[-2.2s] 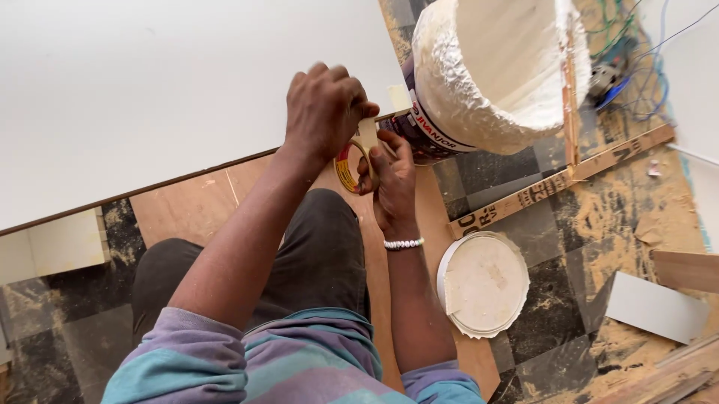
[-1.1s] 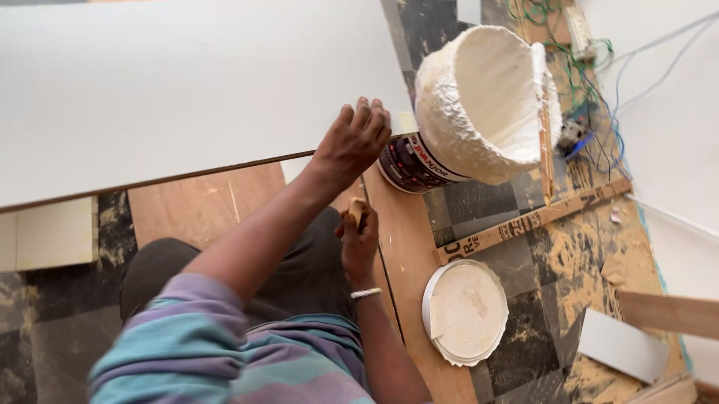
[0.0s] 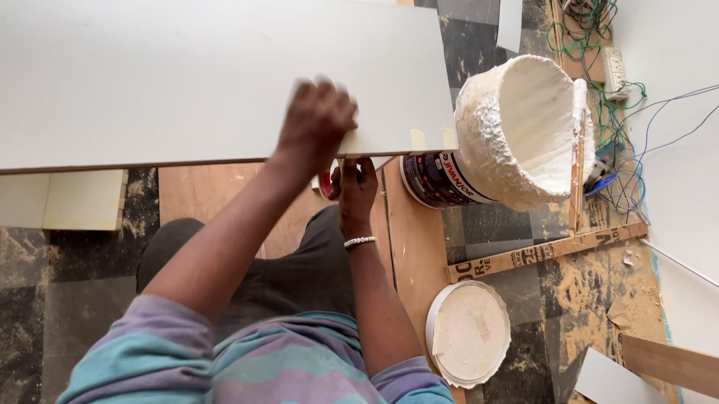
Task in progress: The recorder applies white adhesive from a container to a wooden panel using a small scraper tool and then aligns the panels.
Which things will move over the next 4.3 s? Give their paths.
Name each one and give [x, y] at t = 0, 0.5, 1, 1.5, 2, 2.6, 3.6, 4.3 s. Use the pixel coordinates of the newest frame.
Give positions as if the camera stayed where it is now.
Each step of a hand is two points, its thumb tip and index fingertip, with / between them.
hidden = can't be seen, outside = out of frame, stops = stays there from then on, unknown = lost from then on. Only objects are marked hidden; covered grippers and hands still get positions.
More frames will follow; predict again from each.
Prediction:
roll of masking tape: [333, 182] [320, 192] [304, 205] [288, 198] [292, 204] [296, 209] [250, 197] [244, 202]
left hand: [353, 137]/[343, 119] [368, 136]/[371, 110] [302, 164]/[302, 140] [304, 136]/[289, 140] [304, 144]/[299, 127] [288, 136]/[294, 111] [258, 148]/[244, 122] [242, 138]/[240, 103]
right hand: [348, 159]/[343, 160] [356, 158]/[358, 155] [305, 212]/[350, 170] [303, 178]/[312, 167] [301, 162]/[298, 154] [287, 218]/[299, 202] [251, 159]/[250, 155] [235, 208]/[246, 182]

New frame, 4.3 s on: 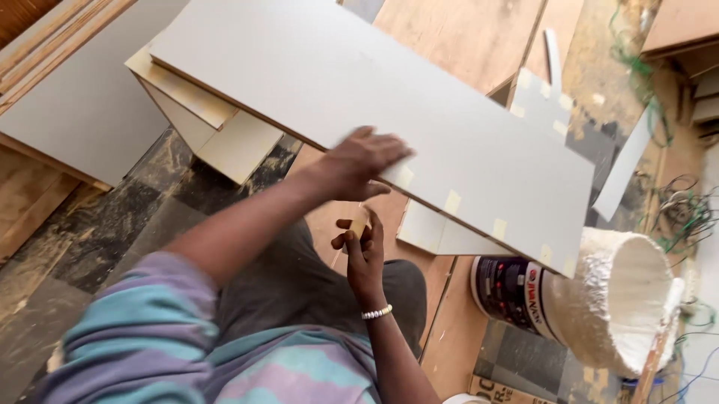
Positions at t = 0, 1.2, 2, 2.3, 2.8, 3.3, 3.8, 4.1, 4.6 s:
roll of masking tape: [358, 226] [329, 194] [468, 240] [473, 238] [219, 221] [138, 166] [164, 150] [167, 152] [191, 158]
left hand: [391, 178]/[403, 152] [359, 149]/[373, 127] [344, 126]/[357, 107] [354, 141]/[365, 121] [218, 216]/[210, 190] [165, 75]/[149, 69] [183, 76]/[157, 63] [179, 106]/[182, 73] [180, 92]/[181, 68]
right hand: [351, 227]/[366, 210] [346, 167]/[351, 156] [496, 219]/[499, 228] [495, 220]/[497, 232] [217, 240]/[260, 179] [157, 127]/[159, 129] [178, 110]/[178, 122] [179, 112]/[178, 111] [193, 132]/[197, 130]

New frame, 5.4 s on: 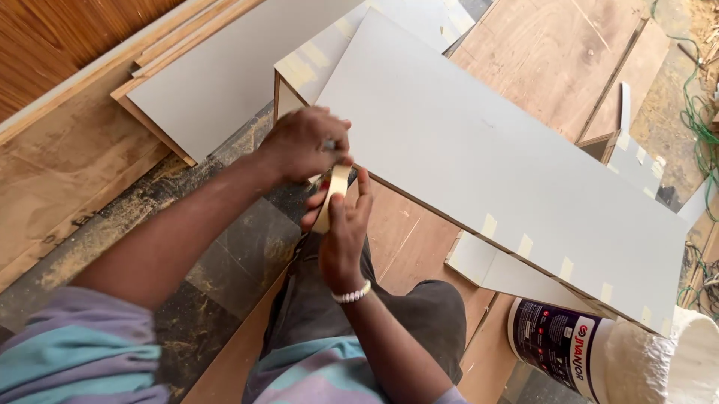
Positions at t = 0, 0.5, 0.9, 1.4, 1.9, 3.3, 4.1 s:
roll of masking tape: [333, 198] [329, 197] [329, 199] [348, 231] [355, 225] [399, 244] [382, 235]
left hand: [351, 163]/[338, 162] [369, 164]/[361, 125] [357, 159]/[372, 138] [360, 182]/[364, 151] [395, 186]/[382, 178] [407, 224]/[402, 209] [422, 202]/[438, 182]
right hand: [340, 195]/[364, 171] [344, 176]/[337, 177] [345, 173]/[348, 162] [343, 234]/[383, 199] [377, 209]/[381, 201] [407, 239]/[447, 212] [400, 210]/[406, 198]

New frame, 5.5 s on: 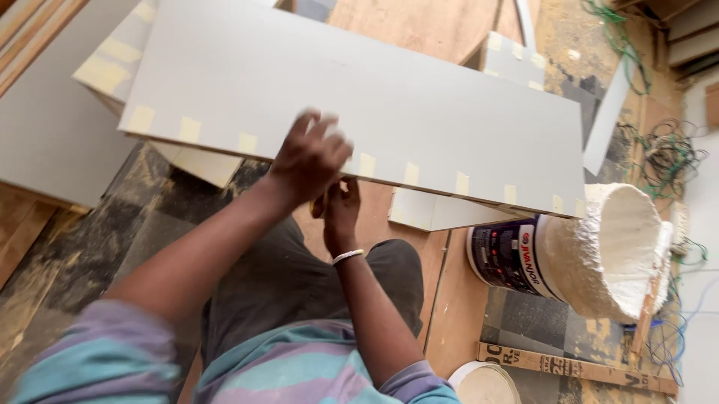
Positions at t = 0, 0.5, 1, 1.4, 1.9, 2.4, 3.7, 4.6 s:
roll of masking tape: [320, 203] [332, 193] [438, 246] [442, 216] [447, 206] [471, 233] [408, 295] [391, 250]
long white laminated wooden panel: [362, 112] [362, 112] [362, 112] [364, 132] [378, 131] [432, 158] [558, 165] [558, 165]
left hand: [340, 146]/[339, 143] [342, 163]/[352, 145] [333, 165]/[337, 159] [284, 182]/[252, 148] [183, 182]/[180, 190] [312, 286]/[304, 275] [415, 292]/[409, 273] [427, 243]/[442, 204]
right hand: [333, 178]/[331, 175] [335, 184]/[339, 173] [421, 235]/[437, 230] [427, 204]/[458, 203] [423, 195]/[478, 194] [452, 229]/[482, 227] [404, 313]/[459, 278] [410, 229]/[413, 213]

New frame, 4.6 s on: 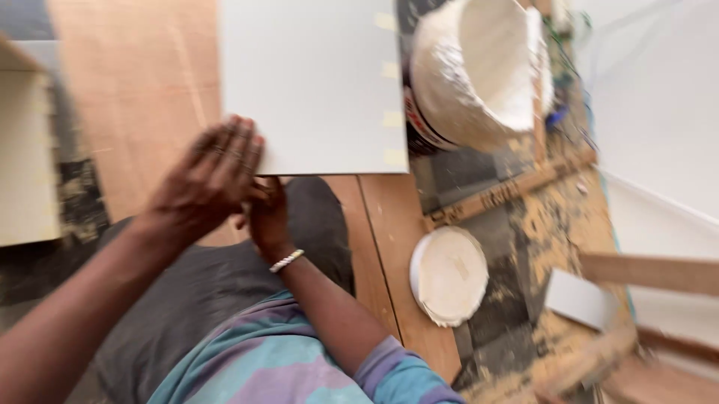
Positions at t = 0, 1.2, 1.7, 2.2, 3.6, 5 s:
roll of masking tape: [249, 210] [300, 217] [309, 218] hidden [332, 214] hidden
left hand: [263, 186]/[253, 136] [313, 159]/[294, 159] [314, 172]/[313, 157] [314, 162]/[308, 141] [346, 169]/[353, 137] [376, 188]/[385, 156]
right hand: [254, 178]/[251, 159] [321, 210]/[325, 192] [307, 185]/[309, 183] [302, 202]/[308, 187] [338, 187]/[339, 177] [354, 193]/[370, 169]

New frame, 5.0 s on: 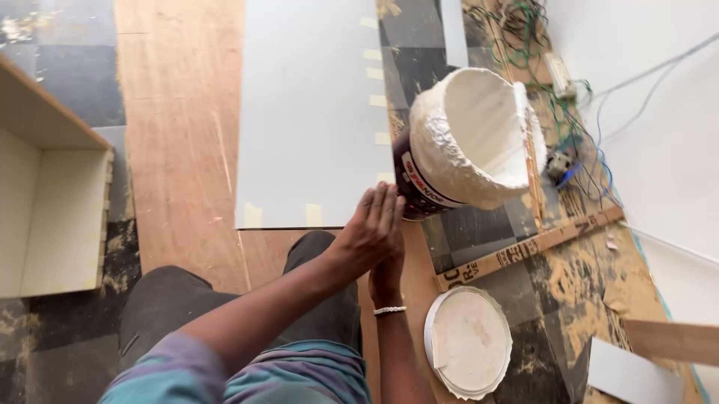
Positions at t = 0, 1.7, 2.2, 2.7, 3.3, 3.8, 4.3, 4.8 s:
roll of masking tape: hidden [434, 271] [461, 261] [483, 253] [414, 156] [309, 263] outside outside
long white laminated wooden panel: [312, 62] [318, 91] [290, 121] [248, 180] [90, 168] [170, 151] [161, 135] [161, 135]
left hand: [389, 226]/[398, 196] [285, 108]/[275, 120] [234, 129]/[228, 132] [200, 228]/[195, 229] [117, 223]/[107, 222] [201, 198]/[202, 204] outside outside
right hand: [369, 229]/[384, 207] [431, 253]/[436, 256] unknown

